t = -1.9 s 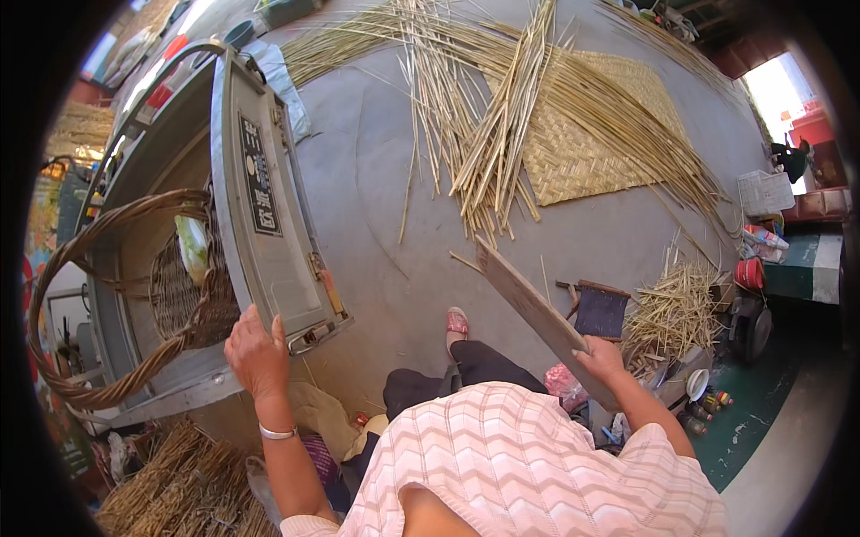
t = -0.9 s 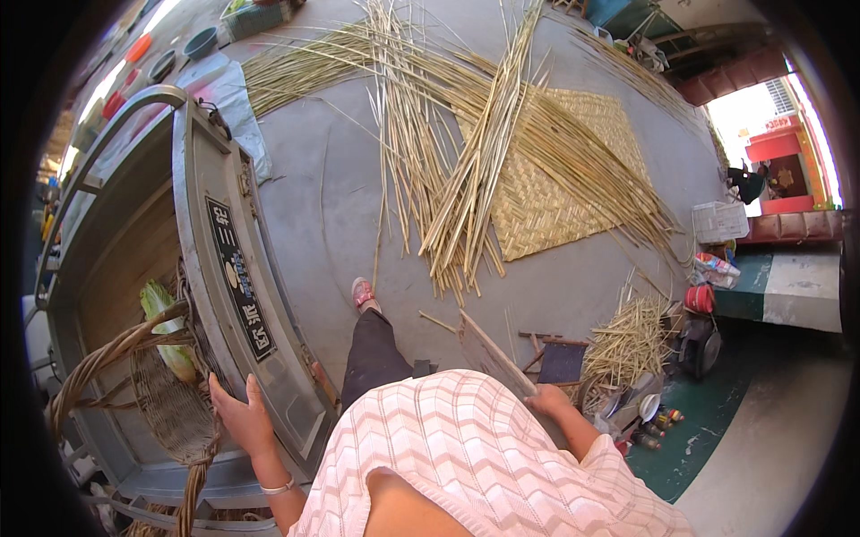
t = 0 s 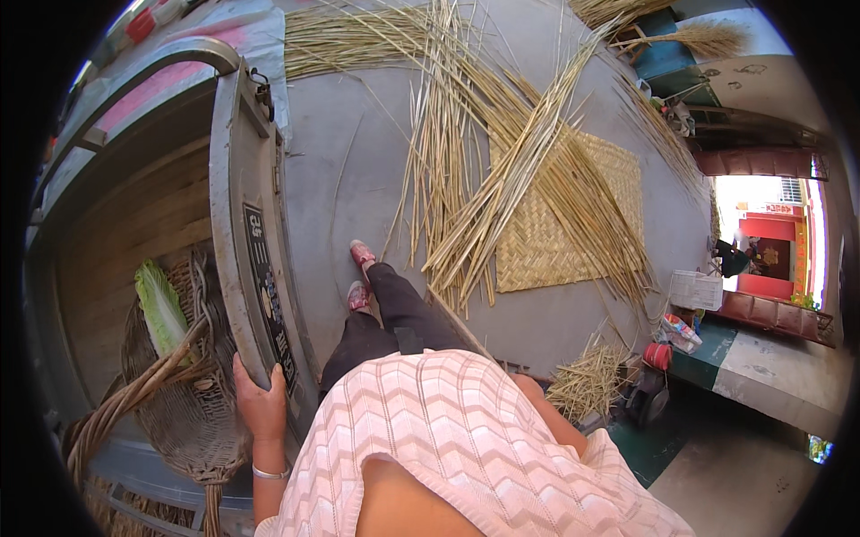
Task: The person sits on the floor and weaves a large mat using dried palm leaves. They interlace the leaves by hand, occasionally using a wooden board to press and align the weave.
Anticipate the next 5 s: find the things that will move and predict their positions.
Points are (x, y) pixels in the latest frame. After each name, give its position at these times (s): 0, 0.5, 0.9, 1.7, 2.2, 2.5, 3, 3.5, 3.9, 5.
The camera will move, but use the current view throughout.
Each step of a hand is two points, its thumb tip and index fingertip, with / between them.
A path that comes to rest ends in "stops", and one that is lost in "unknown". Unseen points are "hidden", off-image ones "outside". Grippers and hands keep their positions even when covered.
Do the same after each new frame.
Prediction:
worn wooden board: (464, 333) (470, 297) (486, 274) (505, 268) (502, 258) (508, 238) (534, 199) (517, 197) (506, 210) (554, 168)
left hand: (273, 371)/(235, 352) (241, 252)/(199, 232) (212, 269)/(190, 271) (204, 269)/(175, 284) (224, 225)/(197, 234) (252, 177)/(227, 185) (278, 133)/(255, 140) (288, 116)/(267, 123) (311, 95)/(290, 100) (494, 85)/(479, 82)
right hand: (499, 387)/(502, 380) (491, 347)/(498, 342) (510, 316)/(514, 315) (519, 298)/(522, 300) (513, 289)/(515, 294) (521, 256)/(523, 262) (538, 210)/(536, 220) (509, 213)/(504, 221) (502, 217)/(497, 225) (557, 179)/(556, 193)

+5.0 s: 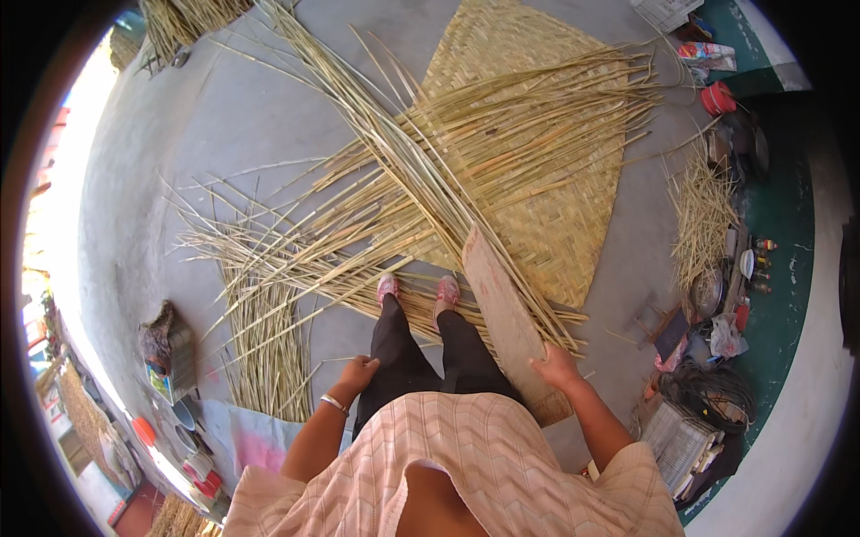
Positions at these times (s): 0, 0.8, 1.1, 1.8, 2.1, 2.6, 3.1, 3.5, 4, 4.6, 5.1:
worn wooden board: (511, 322) (400, 247) (395, 250) (421, 231) (396, 231) (389, 212) (380, 196) (396, 197) (393, 191) stops
left hand: (378, 361)/(369, 363) (386, 349)/(368, 337) (382, 346)/(368, 340) (383, 346)/(370, 344) (382, 346)/(371, 343) (381, 345)/(374, 343) (376, 347)/(372, 341) (376, 343)/(372, 337) (372, 333)/(369, 329) (341, 186)/(338, 178) (343, 175)/(333, 149)
right hand: (531, 362)/(543, 351) (434, 264)/(441, 278) (425, 267)/(432, 281) (456, 257)/(460, 274) (437, 253)/(446, 265) (432, 234)/(439, 243) (410, 212)/(417, 220) (432, 215)/(439, 224) (426, 203)/(428, 199) (441, 170)/(450, 160) (439, 172)/(448, 160)

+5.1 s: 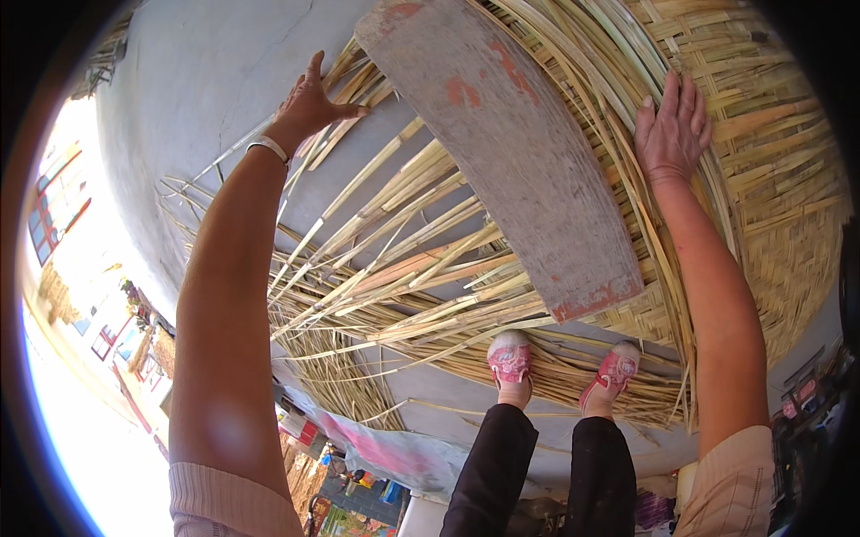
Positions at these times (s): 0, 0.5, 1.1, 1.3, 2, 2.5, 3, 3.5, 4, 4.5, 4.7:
small bunch of dried leaf strip ends: (343, 83) (321, 104) (310, 86) (317, 94) (319, 88) (324, 97) (321, 113) (319, 118) (268, 171) (337, 117) (337, 117)
left hand: (365, 111)/(323, 55) (335, 104)/(309, 135) (299, 98)/(253, 102) (314, 103)/(267, 141) (325, 94)/(315, 101) (363, 120)/(338, 101) (319, 111)/(319, 149) (305, 127)/(304, 175) (227, 254)/(209, 239) (230, 293)/(213, 249) (344, 205)/(312, 164)

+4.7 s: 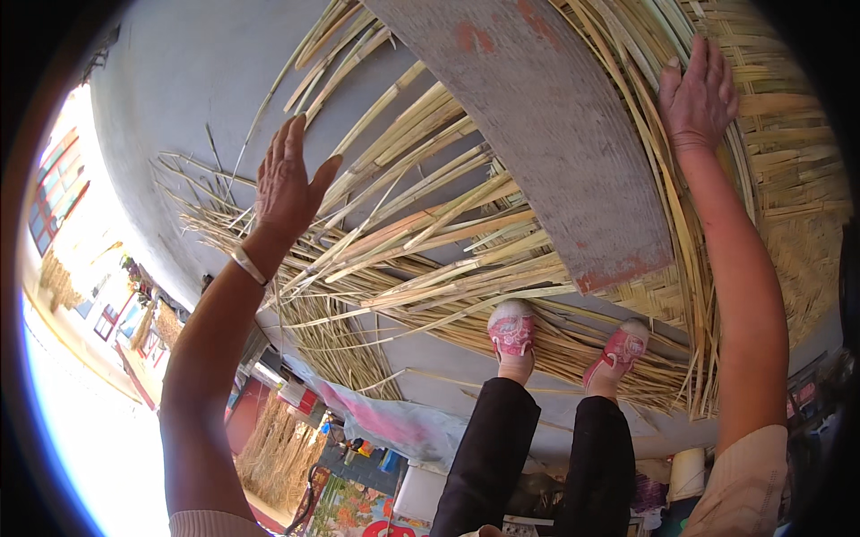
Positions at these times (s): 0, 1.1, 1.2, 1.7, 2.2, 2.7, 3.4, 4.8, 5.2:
worn wooden board: (544, 114) (544, 114) (582, 161) (556, 124) (528, 101) (540, 130) (547, 102) stops
left hand: (334, 160)/(299, 117) (460, 94)/(412, 88) (447, 78)/(419, 75) (452, 88)/(460, 100) (435, 70)/(450, 77) (426, 55)/(433, 64) (480, 530)/(481, 520) (432, 508)/(422, 481) (378, 492)/(376, 482)
right hand: (672, 56)/(695, 32) (662, 52)/(699, 27) (663, 52)/(697, 27) (667, 58)/(696, 32) (668, 63)/(695, 37) (664, 55)/(699, 29) (671, 58)/(693, 36) outside outside

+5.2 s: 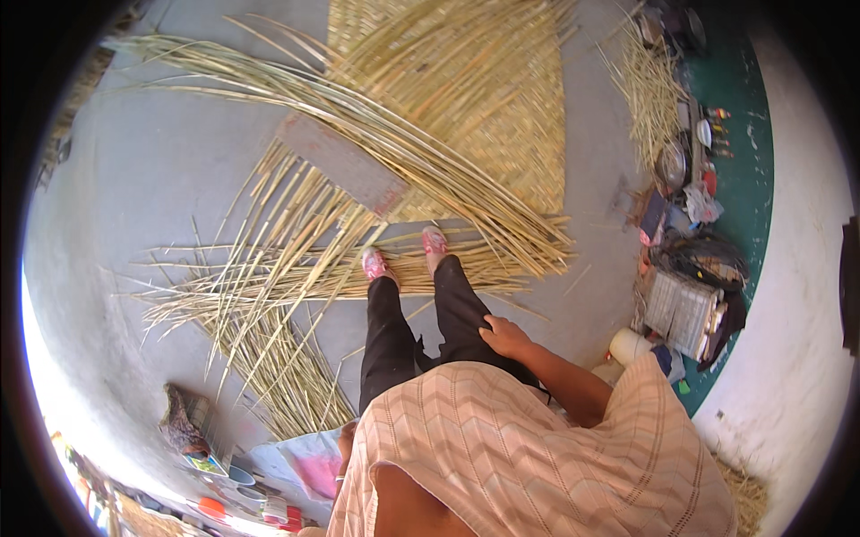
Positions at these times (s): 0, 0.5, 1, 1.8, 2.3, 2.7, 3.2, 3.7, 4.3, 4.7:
left hand: (357, 424)/(353, 424) (336, 412)/(338, 410) (286, 361)/(288, 357) (244, 224)/(243, 231) (215, 162)/(215, 170) (235, 149)/(232, 158) (298, 155)/(300, 136) (308, 133)/(311, 128) (323, 99)/(327, 98) (336, 73)/(340, 73)
right hand: (480, 330)/(486, 317) (514, 315)/(514, 312) (480, 256)/(477, 257) (471, 270)/(469, 277) (410, 220)/(408, 229) (398, 222)/(397, 230) (402, 216)/(415, 217) (405, 203)/(410, 196) (431, 201)/(425, 183) (441, 168)/(440, 157)

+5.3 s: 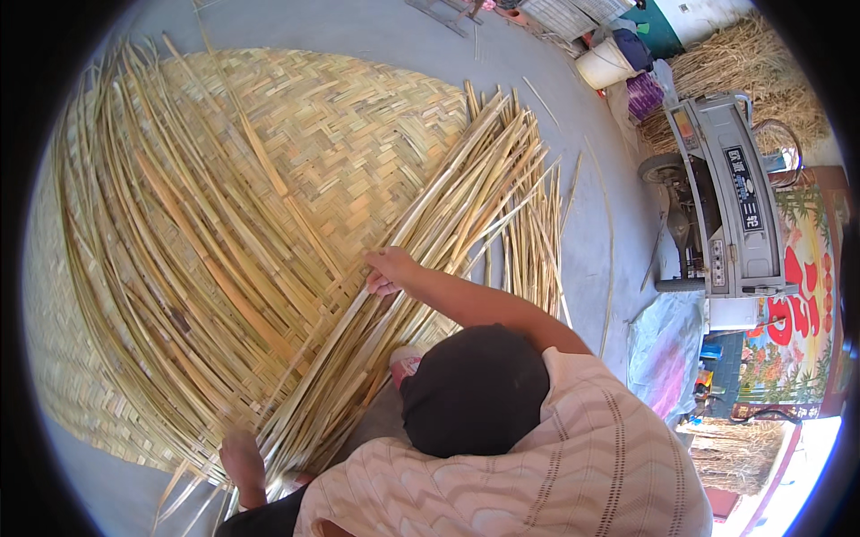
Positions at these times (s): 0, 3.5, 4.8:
single long dried leaf strip: (376, 262) (171, 487) (287, 305)
right hand: (365, 254)/(367, 267) (374, 194)/(364, 198) (296, 284)/(291, 284)

